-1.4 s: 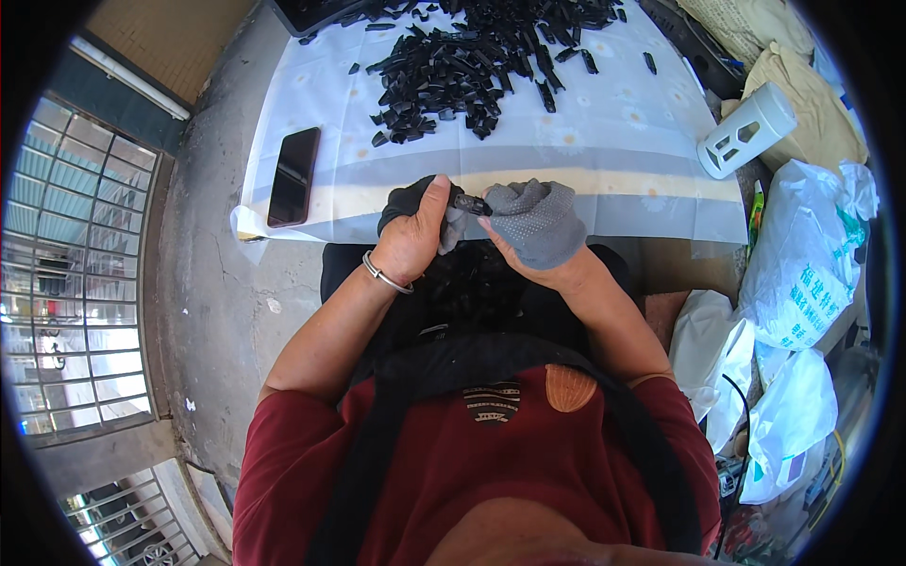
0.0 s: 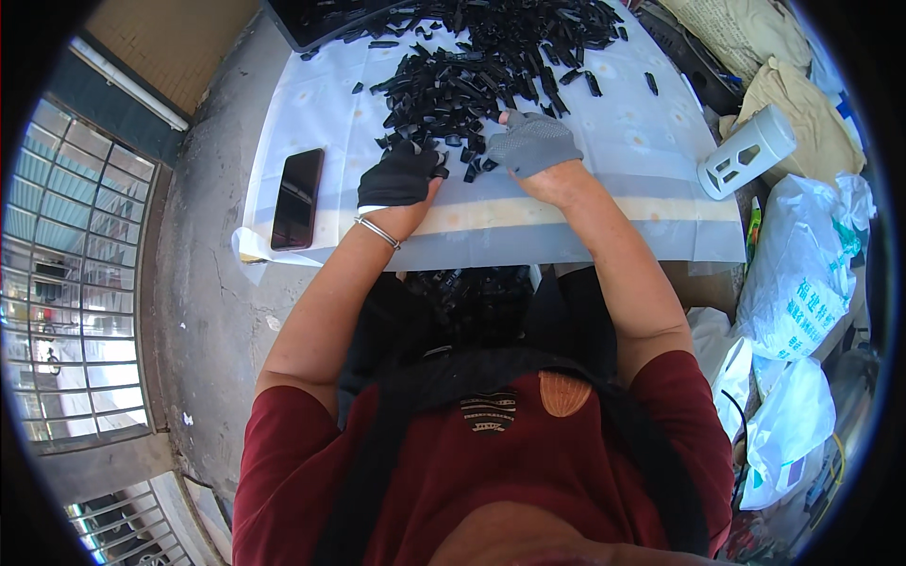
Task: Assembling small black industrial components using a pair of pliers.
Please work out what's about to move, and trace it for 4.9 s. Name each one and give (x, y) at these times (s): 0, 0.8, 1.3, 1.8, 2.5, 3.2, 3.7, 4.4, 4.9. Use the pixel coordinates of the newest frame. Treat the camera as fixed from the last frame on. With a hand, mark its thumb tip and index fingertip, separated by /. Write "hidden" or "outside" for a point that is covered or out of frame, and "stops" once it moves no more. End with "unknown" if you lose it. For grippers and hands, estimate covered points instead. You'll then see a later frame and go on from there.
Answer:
handful of black plastic parts: hidden (510, 41) (531, 124) (541, 112) stops
long black plastic clip: hidden hidden hidden (459, 230) (474, 232) (464, 252) hidden hidden hidden
long black plastic clip: hidden hidden hidden (504, 160) (504, 160) (504, 160) (494, 192) (479, 244) (475, 239)
left hand: (435, 178)/(433, 160) (422, 212)/(431, 204) (401, 201)/(406, 188) (449, 222)/(453, 206) (436, 209)/(458, 238) (450, 233)/(453, 250) (456, 183)/(457, 170) (468, 242)/(470, 215) (447, 212)/(460, 245)
right hand: (514, 148)/(496, 136) (483, 33)/(494, 23) (499, 97)/(505, 87) (466, 244)/(459, 214) (489, 257)/(492, 238) (460, 264)/(462, 238) (501, 181)/(503, 163) (471, 265)/(473, 235) (490, 254)/(494, 231)

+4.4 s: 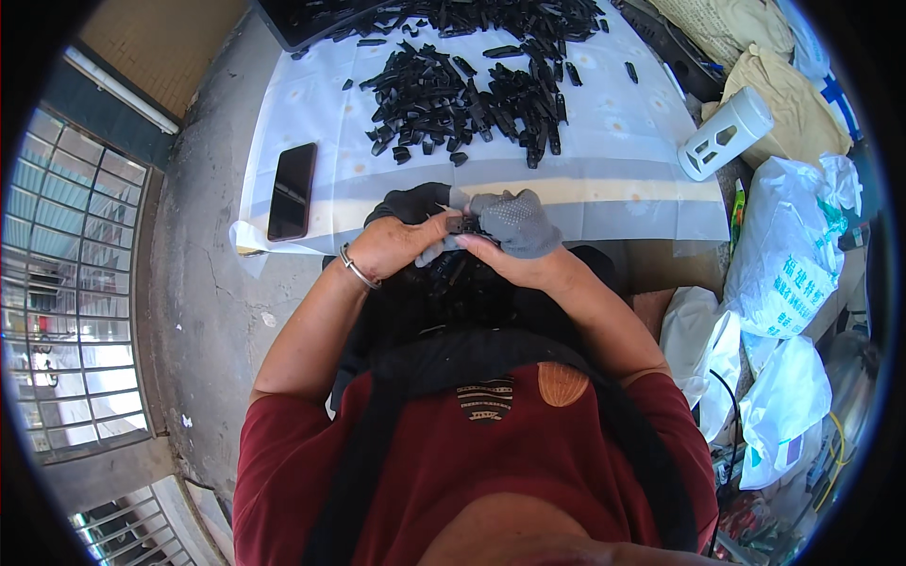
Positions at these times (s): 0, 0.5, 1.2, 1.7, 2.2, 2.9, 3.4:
long black plastic clip: hidden hidden hidden (494, 157) (473, 152) (465, 210) (469, 210)
left hand: (458, 225)/(459, 201) (438, 197)/(451, 228) (454, 170)/(449, 159) (441, 173)/(432, 157) (436, 199)/(434, 213) (450, 192)/(460, 212) (444, 191)/(453, 218)
right hand: (461, 247)/(463, 219) (480, 236)/(482, 215) (542, 164)/(530, 154) (508, 168)/(503, 147) (484, 164)/(483, 145) (466, 222)/(466, 194) (484, 231)/(489, 216)

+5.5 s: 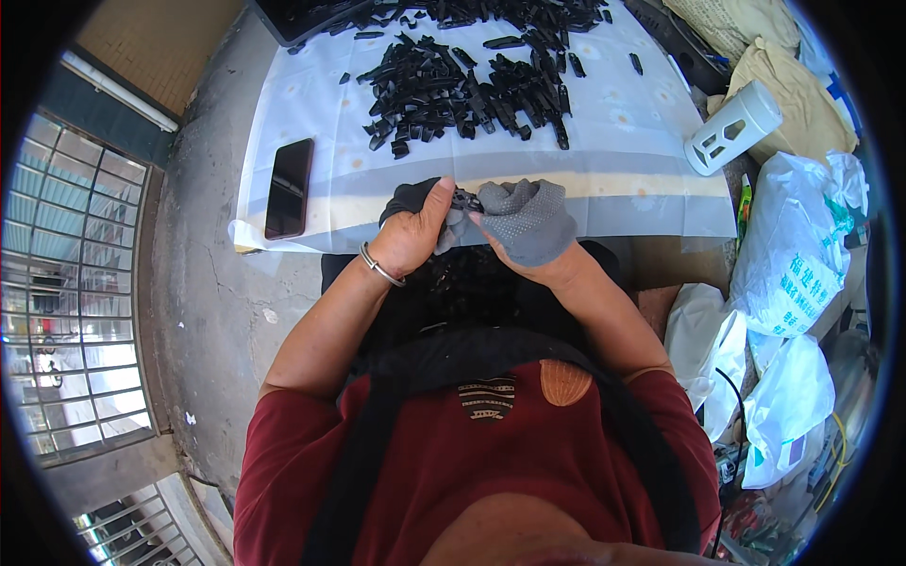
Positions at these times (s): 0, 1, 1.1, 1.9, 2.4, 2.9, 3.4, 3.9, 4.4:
long black plastic clip: (561, 133) (559, 115) (560, 117) (493, 196) (477, 199) hidden hidden hidden hidden
long black plastic clip: hidden hidden hidden hidden hidden hidden hidden (516, 136) (440, 153)
left hand: (449, 182)/(454, 211) (521, 134)/(527, 123) (523, 129)/(529, 121) (477, 196)/(484, 197) (456, 177)/(458, 204) (455, 157)/(450, 135) (451, 153)/(443, 127) (430, 163)/(424, 143) (418, 173)/(414, 159)
right hand: (480, 216)/(489, 208) (572, 139)/(559, 124) (571, 139)/(557, 124) (480, 212)/(488, 188) (494, 217)/(497, 202) (513, 138)/(509, 133) (505, 129)/(503, 127) (521, 143)/(520, 145) (453, 160)/(451, 139)

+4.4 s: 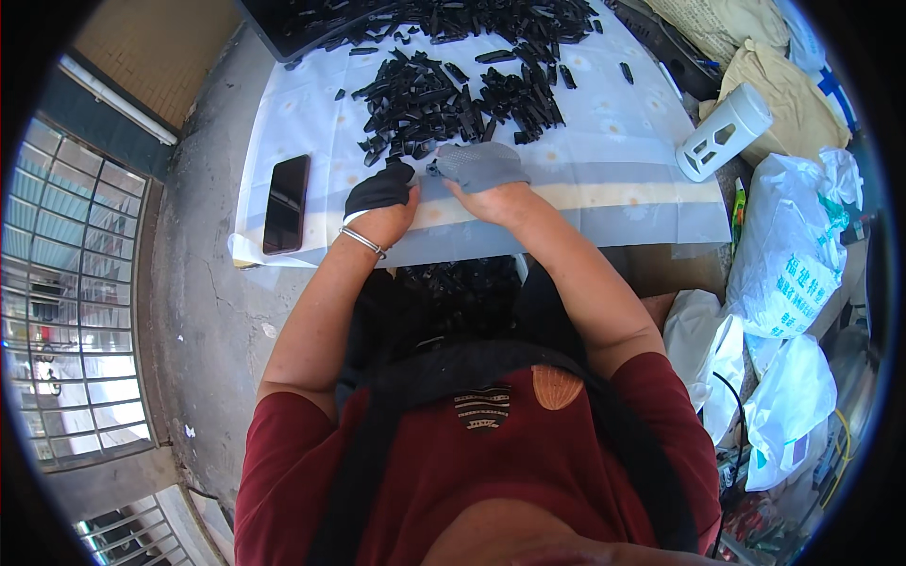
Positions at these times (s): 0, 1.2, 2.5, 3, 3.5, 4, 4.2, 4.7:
long black plastic clip: (435, 168) (454, 213) hidden hidden hidden hidden hidden hidden
long black plastic clip: (490, 130) (490, 130) (490, 130) (488, 149) (466, 201) (483, 180) (448, 206) (447, 219)
small black plastic cap: (458, 152) (458, 152) (458, 152) (457, 174) (440, 188) (420, 200) (434, 212) (426, 220)
left hand: (414, 189)/(409, 174) (426, 195)/(426, 213) (449, 192)/(437, 178) (450, 171)/(451, 160) (433, 184)/(430, 170) (416, 197)/(422, 166) (429, 210)/(423, 167) (399, 197)/(430, 213)
right hand: (447, 175)/(445, 155) (464, 229)/(469, 212) (508, 167)/(498, 153) (512, 167)/(505, 152) (478, 198)/(474, 184) (488, 203)/(479, 187) (459, 214)/(459, 200) (453, 239)/(455, 217)

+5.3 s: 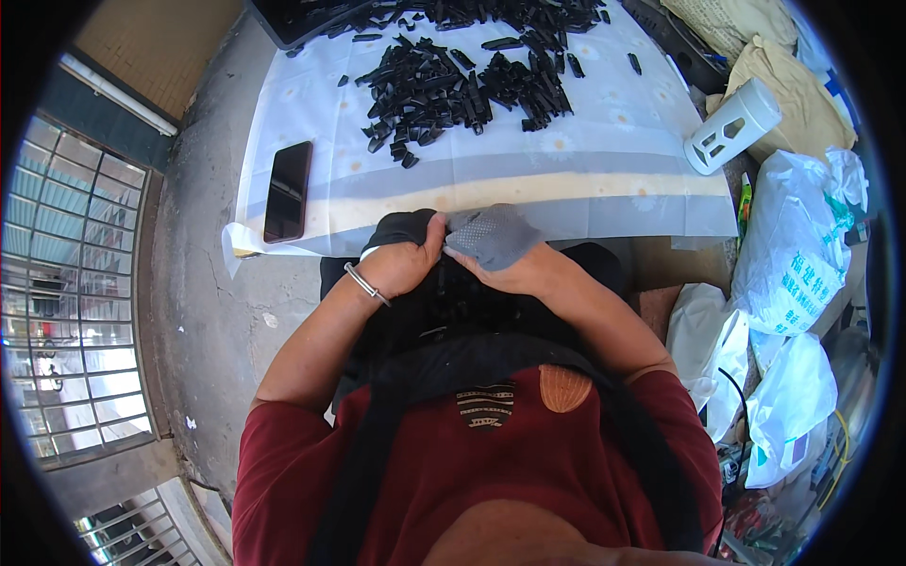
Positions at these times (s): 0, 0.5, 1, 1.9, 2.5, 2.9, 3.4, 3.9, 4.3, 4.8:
long black plastic clip: hidden hidden (549, 175) (476, 212) (461, 219) (465, 217) (455, 239) hidden hidden hidden
long black plastic clip: hidden hidden (514, 134) (514, 134) (514, 134) (514, 134) (514, 134) (526, 140) (517, 150) (501, 168)
small black plastic cap: hidden hidden (500, 139) (500, 139) (500, 139) (500, 139) (500, 139) (478, 155) (461, 166) (460, 200)
left hand: (442, 218)/(435, 231) (417, 163)/(414, 154) (425, 177)/(417, 165) (452, 214)/(454, 208) (429, 189)/(445, 211) (446, 197)/(448, 214) (455, 212)/(440, 227) (504, 143)/(504, 135) (460, 164)/(448, 152) (452, 196)/(453, 210)
right hand: (455, 243)/(454, 224) (506, 129)/(514, 116) (553, 170)/(552, 160) (464, 227)/(470, 208) (476, 236)/(482, 216) (477, 234)/(480, 219) (472, 241)/(472, 218) (534, 161)/(533, 148) (537, 84)/(547, 77) (507, 189)/(509, 170)

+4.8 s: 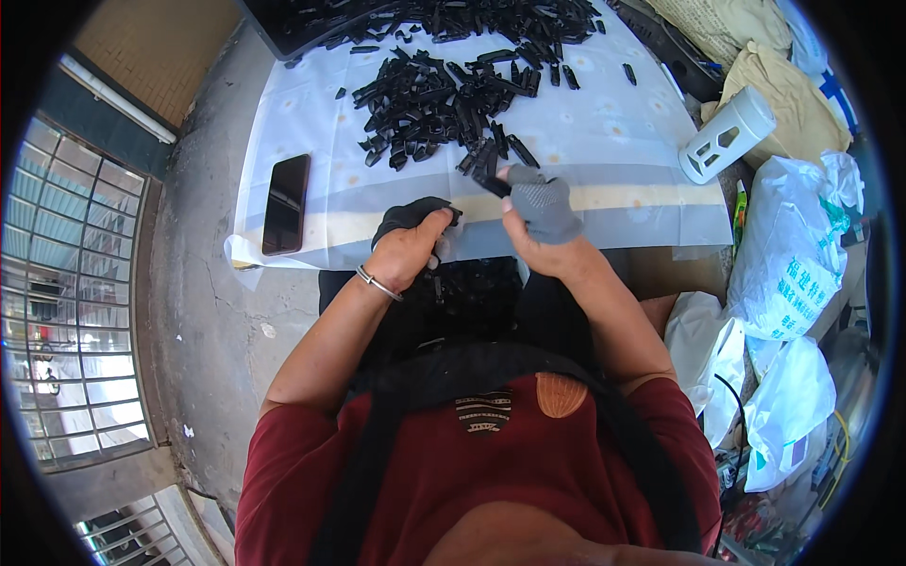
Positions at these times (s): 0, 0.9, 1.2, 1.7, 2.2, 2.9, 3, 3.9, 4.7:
long black plastic clip: (494, 184) (464, 228) (460, 235) (446, 254) hidden hidden hidden hidden hidden
long black plastic clip: hidden (490, 169) (490, 169) (490, 169) (488, 169) (500, 171) (501, 170) (453, 228) hidden
small black plastic cap: hidden hidden hidden hidden (409, 176) (410, 170) (406, 178) (437, 221) hidden
left hand: (446, 211)/(448, 224) (425, 201)/(445, 233) (437, 209)/(448, 236) (420, 201)/(405, 198) (407, 183)/(404, 164) (403, 171)/(404, 157) (404, 177)/(402, 169) (420, 205)/(440, 231) (412, 194)/(394, 194)
right hand: (501, 203)/(502, 185) (477, 243)/(481, 222) (475, 252)/(477, 235) (468, 230)/(474, 214) (503, 198)/(503, 179) (521, 177)/(519, 170) (522, 180)/(522, 173) (467, 245)/(471, 227) (470, 203)/(472, 190)

